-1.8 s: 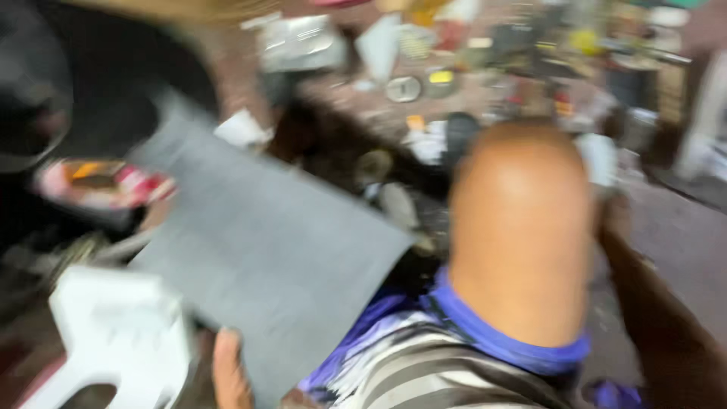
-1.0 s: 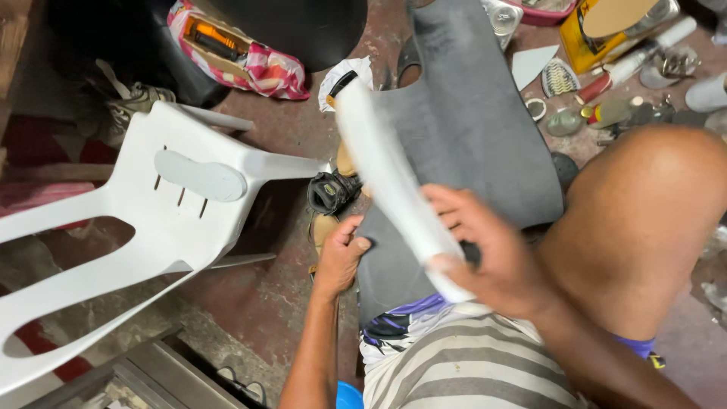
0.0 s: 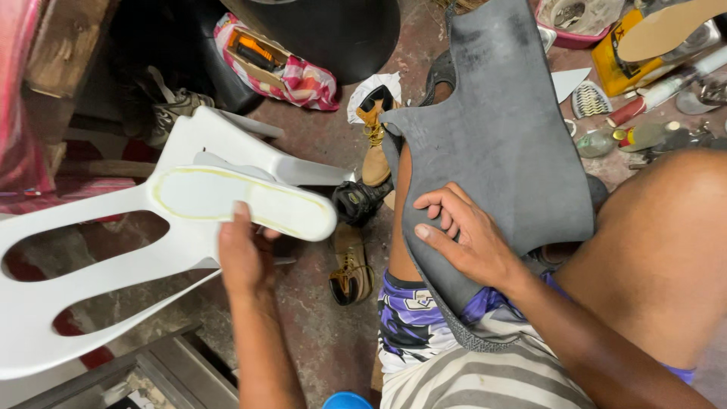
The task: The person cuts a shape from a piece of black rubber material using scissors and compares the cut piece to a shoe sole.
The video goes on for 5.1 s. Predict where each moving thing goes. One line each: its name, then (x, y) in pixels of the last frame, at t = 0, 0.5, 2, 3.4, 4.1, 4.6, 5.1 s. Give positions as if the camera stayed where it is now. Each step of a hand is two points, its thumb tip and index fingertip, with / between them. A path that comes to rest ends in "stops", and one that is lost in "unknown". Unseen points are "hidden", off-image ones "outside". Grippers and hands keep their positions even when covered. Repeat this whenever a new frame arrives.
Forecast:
dark gray rubber sheet: (491, 159) (491, 156) (459, 152) (487, 158) (521, 155) (514, 143) (496, 134)
white shoe sole with yellowish outline: (241, 203) (205, 203) (221, 207) stops
large metal scissors: outside outside outside (646, 280) (704, 314) (610, 385) (550, 345)
left hand: (241, 210)/(252, 200) (265, 202)/(264, 192) (405, 241)/(393, 214) (420, 238)/(393, 212) (492, 270)/(481, 251) (504, 265)/(505, 249) (507, 262)/(504, 242)
right hand: (420, 233)/(418, 209) (424, 216)/(411, 203) (633, 191)/(656, 147) (625, 284)/(640, 297) (687, 333)/(682, 330) outside (549, 385)/(570, 390)

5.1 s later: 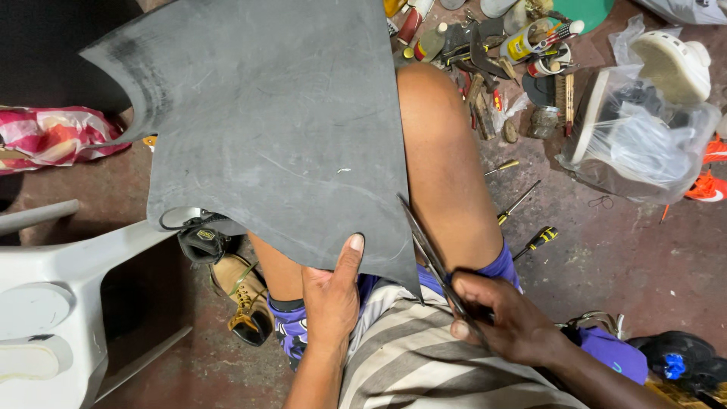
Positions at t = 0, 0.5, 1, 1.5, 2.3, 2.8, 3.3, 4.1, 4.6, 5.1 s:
large metal scissors: (444, 278) (435, 270) (430, 265) (434, 260) (429, 255) (430, 254) (429, 252) (429, 249) (428, 250) (421, 246)
left hand: (356, 241)/(349, 219) (356, 237)/(344, 217) (355, 237)/(343, 218) (360, 237)/(353, 221) (361, 239)/(352, 221) (361, 238)/(352, 222) (362, 240)/(353, 224) (361, 243)/(350, 227) (359, 245)/(348, 224) (367, 246)/(366, 236)
right hand: (449, 330)/(469, 319) (443, 323)/(467, 313) (440, 321)/(467, 311) (444, 312)/(461, 303) (433, 307)/(454, 300) (436, 309)/(461, 301) (429, 304)/(457, 292) (435, 300)/(461, 287) (438, 303)/(460, 293) (427, 299)/(451, 287)

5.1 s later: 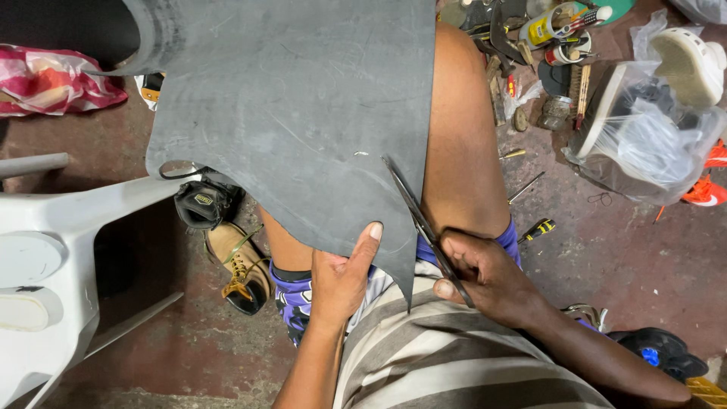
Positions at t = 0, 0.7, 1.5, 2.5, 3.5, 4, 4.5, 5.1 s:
dark gray rubber sheet: (293, 94) (291, 100) (290, 99) (295, 100) (303, 105) (307, 108) (305, 111) (309, 115)
large metal scissors: (429, 234) (428, 234) (425, 230) (421, 230) (417, 233) stops
left hand: (376, 229)/(375, 219) (372, 228)/(372, 219) (372, 229)/(370, 218) (360, 230)/(359, 214) (360, 234)/(358, 222) (361, 237)/(357, 226) stops
right hand: (431, 287)/(456, 277) (434, 289)/(465, 277) (433, 283)/(460, 273) (433, 280)/(460, 270) (430, 284)/(454, 273) (421, 279)/(452, 266) (427, 282)/(457, 267) (428, 277)/(458, 257)

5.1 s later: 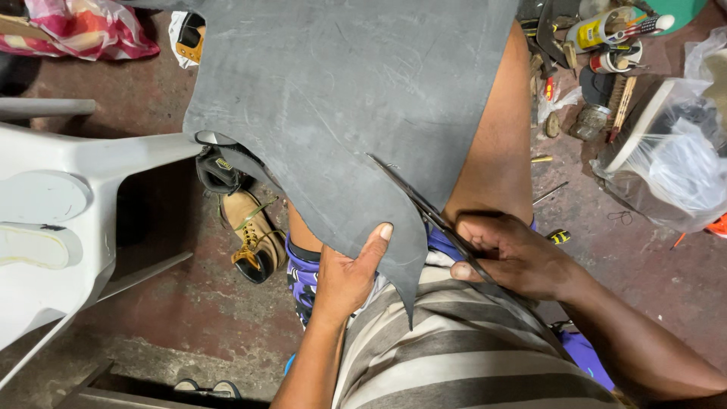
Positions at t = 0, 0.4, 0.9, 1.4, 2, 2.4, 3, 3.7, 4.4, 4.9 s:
dark gray rubber sheet: (350, 97) (352, 93) (380, 98) (380, 102) (371, 101) (370, 105) (364, 110) (365, 110) (374, 109) (375, 103)
large metal scissors: (441, 225) (440, 226) (442, 238) (437, 244) (430, 242) (432, 243) (429, 242) (420, 236) (423, 243) (414, 240)
left hand: (386, 229)/(383, 218) (366, 214)/(352, 194) (375, 234)/(374, 222) (370, 239)/(368, 220) (361, 239)/(356, 220) (362, 237)/(354, 220) (359, 239)/(355, 222) (359, 239)/(354, 222) (337, 240)/(324, 196) (314, 230)/(311, 192)
right hand: (450, 270)/(481, 255) (451, 274)/(478, 260) (461, 293)/(485, 279) (457, 294)/(467, 286) (449, 291)/(452, 287) (444, 293)/(452, 286) (440, 289)/(460, 283) (431, 284)/(450, 280) (437, 288)/(455, 281) (430, 291)/(453, 282)

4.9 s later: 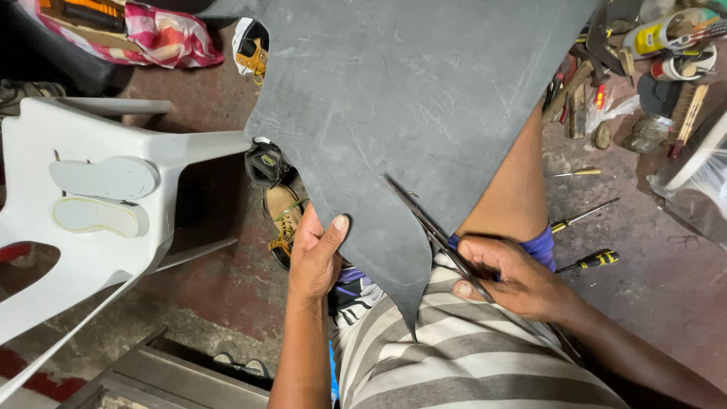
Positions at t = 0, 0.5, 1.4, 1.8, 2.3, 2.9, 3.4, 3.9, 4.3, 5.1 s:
dark gray rubber sheet: (409, 105) (402, 107) (407, 111) (405, 109) (408, 108) (404, 110) (413, 110) (421, 116) (420, 113) (431, 109)
left hand: (344, 220)/(343, 185) (376, 232)/(352, 195) (379, 237)/(354, 197) (380, 241)/(355, 200) (377, 242)/(355, 200) (375, 243)/(360, 212) (375, 244)/(361, 213) (372, 251)/(362, 226) (371, 251)/(361, 222) (364, 225)/(361, 207)
right hand: (450, 289)/(474, 283) (450, 282)/(478, 276) (453, 284)/(478, 283) (454, 283)/(482, 280) (457, 286)/(473, 284) (456, 279)/(476, 280) (463, 276)/(459, 279) (451, 283)/(452, 283) (442, 283)/(463, 282) (436, 283)/(465, 283)

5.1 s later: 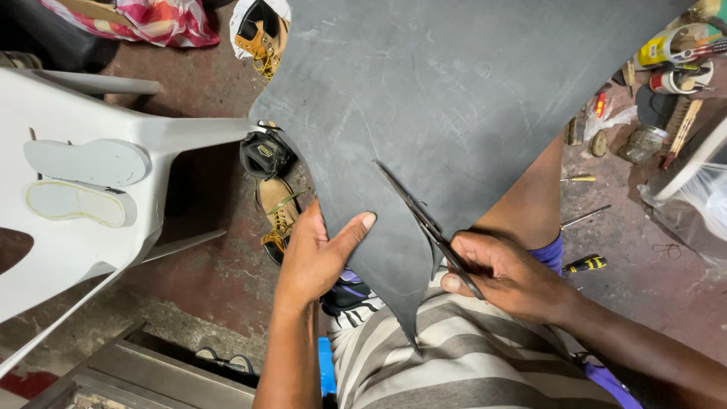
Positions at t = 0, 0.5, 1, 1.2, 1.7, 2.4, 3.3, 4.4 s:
dark gray rubber sheet: (441, 100) (441, 106) (445, 108) (443, 108) (438, 108) (437, 109) (451, 109) (434, 117)
left hand: (368, 219)/(364, 200) (371, 229)/(366, 211) (371, 230)/(368, 212) (371, 229)/(369, 213) (373, 234)/(370, 217) (379, 235)/(378, 222) (365, 193)/(373, 179) (383, 214)/(382, 207)
right hand: (440, 279)/(468, 279) (459, 274)/(451, 287) (452, 282)/(463, 287) (450, 284)/(460, 289) (449, 276)/(458, 282) (439, 281)/(455, 279) (441, 274)/(469, 273) (449, 277)/(478, 272)

